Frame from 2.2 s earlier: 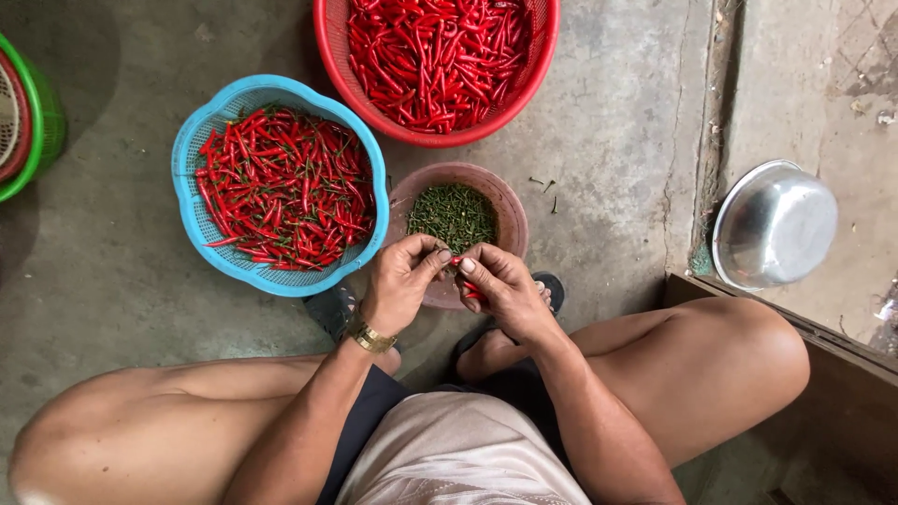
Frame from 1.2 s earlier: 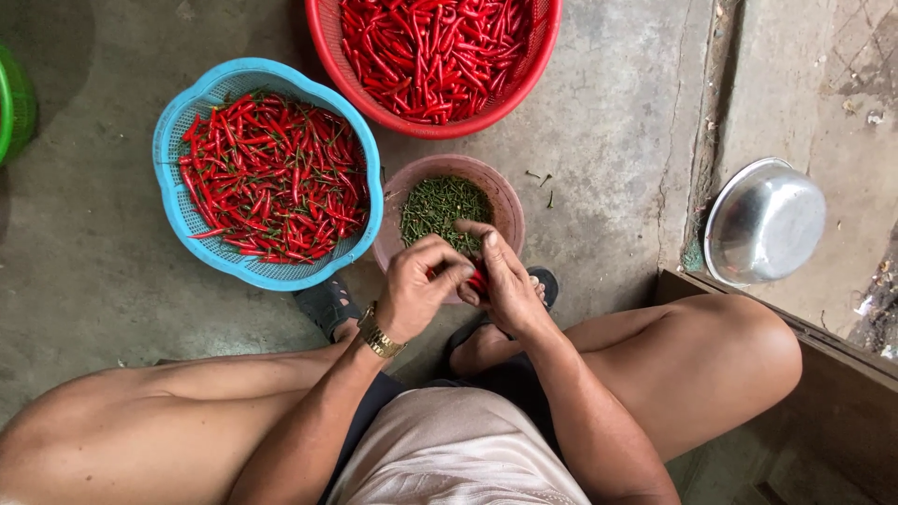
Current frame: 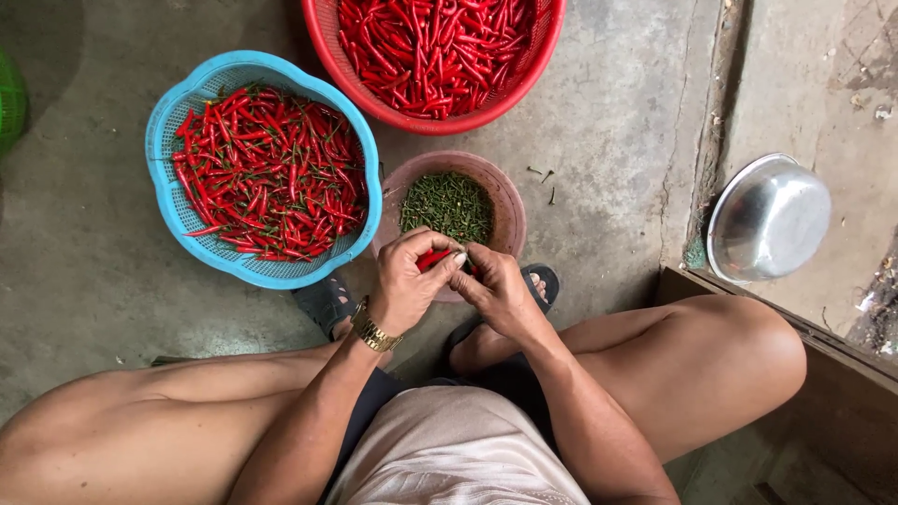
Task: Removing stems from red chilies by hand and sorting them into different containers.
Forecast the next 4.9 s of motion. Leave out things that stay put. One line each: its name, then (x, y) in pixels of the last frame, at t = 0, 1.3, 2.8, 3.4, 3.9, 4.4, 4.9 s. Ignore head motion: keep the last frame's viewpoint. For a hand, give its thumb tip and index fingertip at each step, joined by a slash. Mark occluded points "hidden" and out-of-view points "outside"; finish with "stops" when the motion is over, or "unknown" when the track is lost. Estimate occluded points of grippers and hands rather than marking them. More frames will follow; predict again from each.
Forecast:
handful of red chilies: (435, 260) (464, 271) (457, 265) (453, 265) (449, 249) (427, 117) hidden
left hand: (462, 259)/(461, 254) (444, 240)/(449, 241) (474, 253)/(465, 254) (473, 247)/(468, 248) (447, 229)/(445, 228) (409, 69)/(434, 92) (151, 271)/(80, 171)
right hand: (444, 271)/(454, 276) (500, 236)/(488, 198) (498, 239)/(498, 202) (475, 267)/(489, 192) (465, 254)/(459, 251) (487, 242)/(483, 243) (440, 268)/(439, 242)

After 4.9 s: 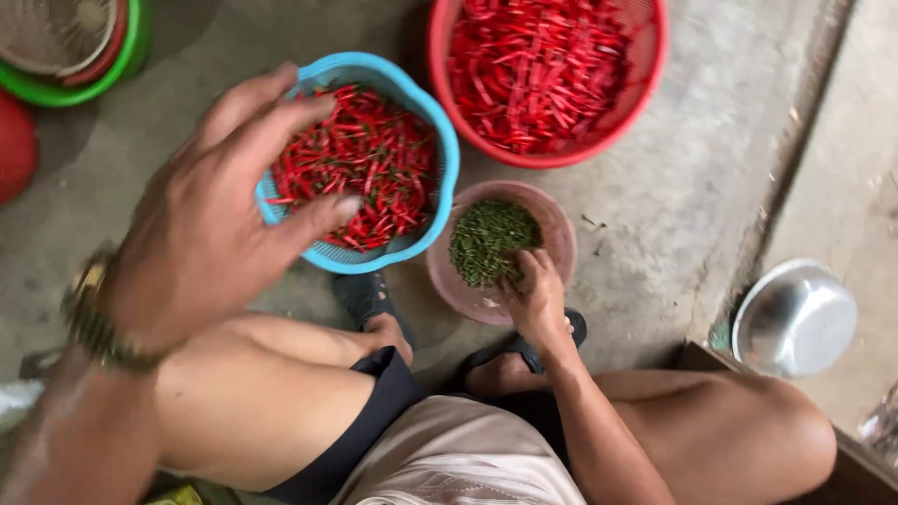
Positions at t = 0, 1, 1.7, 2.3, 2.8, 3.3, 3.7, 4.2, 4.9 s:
handful of red chilies: hidden hidden (384, 237) (394, 192) (539, 271) (537, 283) (523, 277) (526, 280) (531, 278)
left hand: (345, 205)/(323, 106) (256, 281)/(236, 183) (271, 281)/(242, 183) (286, 272)/(266, 196) (466, 271)/(468, 242) (498, 267)/(494, 265) (504, 277)/(498, 273) (481, 238)/(491, 255) (513, 270)/(510, 271)
right hand: (501, 281)/(506, 257) (361, 237)/(356, 204) (371, 231)/(373, 213) (391, 185)/(391, 194) (552, 238)/(534, 232) (533, 280)/(529, 287) (517, 285)/(516, 290) (518, 282)/(519, 296) (517, 277)/(518, 287)

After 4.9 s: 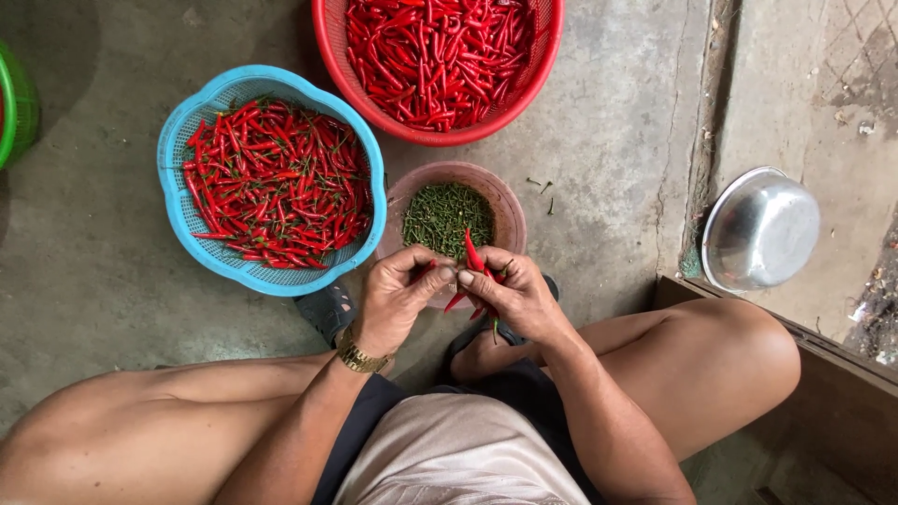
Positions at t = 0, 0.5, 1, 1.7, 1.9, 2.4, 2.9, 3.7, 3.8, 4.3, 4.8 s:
handful of red chilies: (474, 274) (474, 274) (466, 278) (463, 273) (464, 275) (464, 281) (455, 286) (486, 292) (483, 293) (471, 288) (490, 295)
left hand: (454, 269)/(452, 270) (438, 257)/(444, 265) (438, 259)/(440, 262) (440, 258)/(438, 260) (429, 253)/(431, 258) (413, 240)/(417, 241) (437, 262)/(434, 261) (476, 297)/(462, 271) (471, 278)/(461, 268) (432, 251)/(428, 256) (443, 135)/(384, 75)
right hand: (460, 276)/(464, 285) (463, 281)/(466, 288) (452, 285)/(456, 299) (460, 278)/(455, 295) (461, 280)/(461, 300) (457, 285)/(461, 307) (455, 282)/(450, 297) (493, 240)/(481, 245) (485, 247)/(475, 249) (458, 275)/(455, 288) (496, 240)/(490, 244)

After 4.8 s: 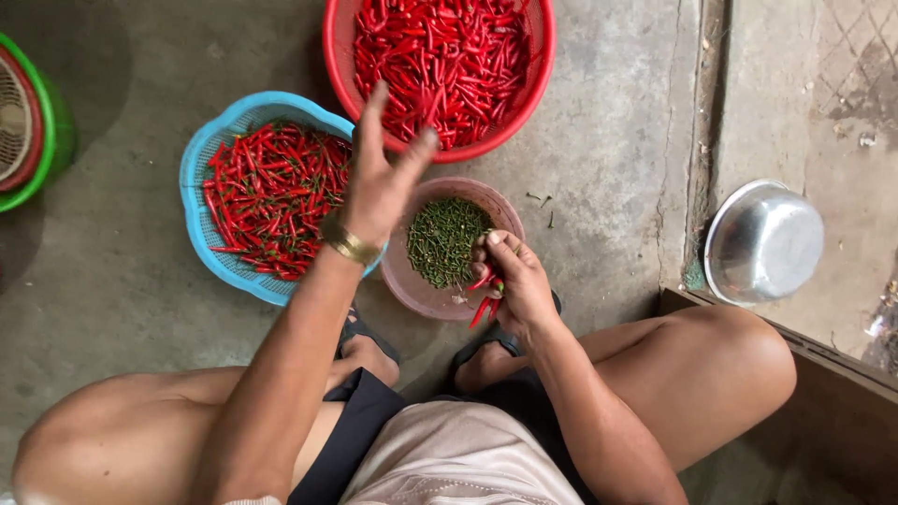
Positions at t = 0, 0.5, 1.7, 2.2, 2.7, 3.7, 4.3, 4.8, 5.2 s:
handful of red chilies: (487, 292) (478, 287) (482, 287) (476, 276) (474, 276) (452, 275) (466, 290) (470, 289) (474, 297)
left hand: (432, 135)/(380, 84) (439, 270)/(438, 264) (426, 258)/(427, 253) (426, 251)/(427, 251) (451, 263)/(448, 256) (424, 248)/(430, 252) (408, 236)/(417, 242) (451, 268)/(438, 247) (434, 236)/(434, 238)
right hand: (492, 238)/(487, 243) (476, 247)/(475, 256) (480, 230)/(474, 239) (459, 258)/(459, 251) (451, 266)/(451, 264) (460, 265)/(448, 274) (459, 262)/(450, 262) (454, 256)/(452, 264) (454, 260)/(455, 268)

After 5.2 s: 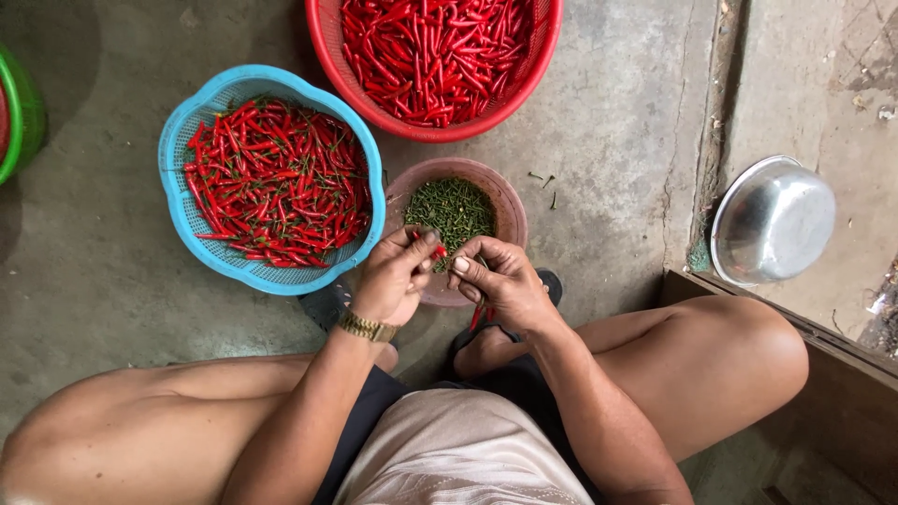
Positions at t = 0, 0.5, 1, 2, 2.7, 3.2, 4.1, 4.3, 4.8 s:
handful of red chilies: (474, 295) (496, 295) (510, 288) (444, 271) (433, 275) (425, 265) (467, 256) (469, 245) (448, 259)
left hand: (432, 232)/(432, 234) (461, 145)/(443, 43) outside/(247, 409) (437, 278)/(439, 268) (432, 267)/(427, 271) (430, 260)/(421, 264) (415, 115)/(372, 73) (446, 206)/(435, 194) (437, 256)/(438, 253)
right hand: (453, 257)/(455, 266) (487, 245)/(485, 242) (501, 237)/(503, 238) (476, 247)/(468, 247) (453, 273)/(450, 283) (454, 273)/(454, 280) (483, 233)/(460, 237) (507, 221)/(465, 217) (453, 265)/(445, 231)

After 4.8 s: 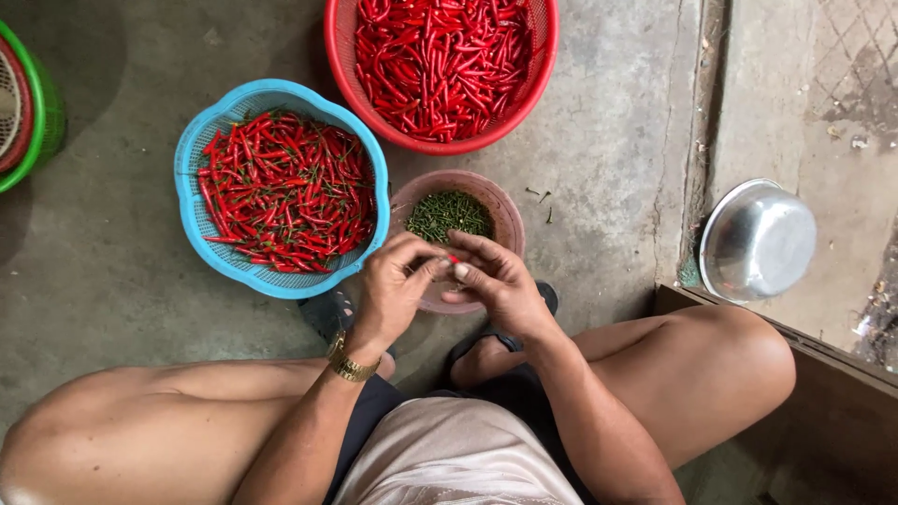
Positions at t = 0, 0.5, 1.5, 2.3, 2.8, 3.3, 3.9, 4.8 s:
handful of red chilies: hidden hidden hidden (320, 194) (311, 201) (335, 211) (443, 286) (417, 269)
left hand: (445, 257)/(446, 254) (433, 255)/(429, 242) (466, 369)/(459, 353) unknown
right hand: (459, 267)/(451, 235) (468, 258)/(467, 251) (352, 203)/(348, 154) (308, 212)/(302, 191) (297, 204)/(300, 197) (332, 200)/(319, 193) (449, 274)/(444, 275) (435, 285)/(431, 291)

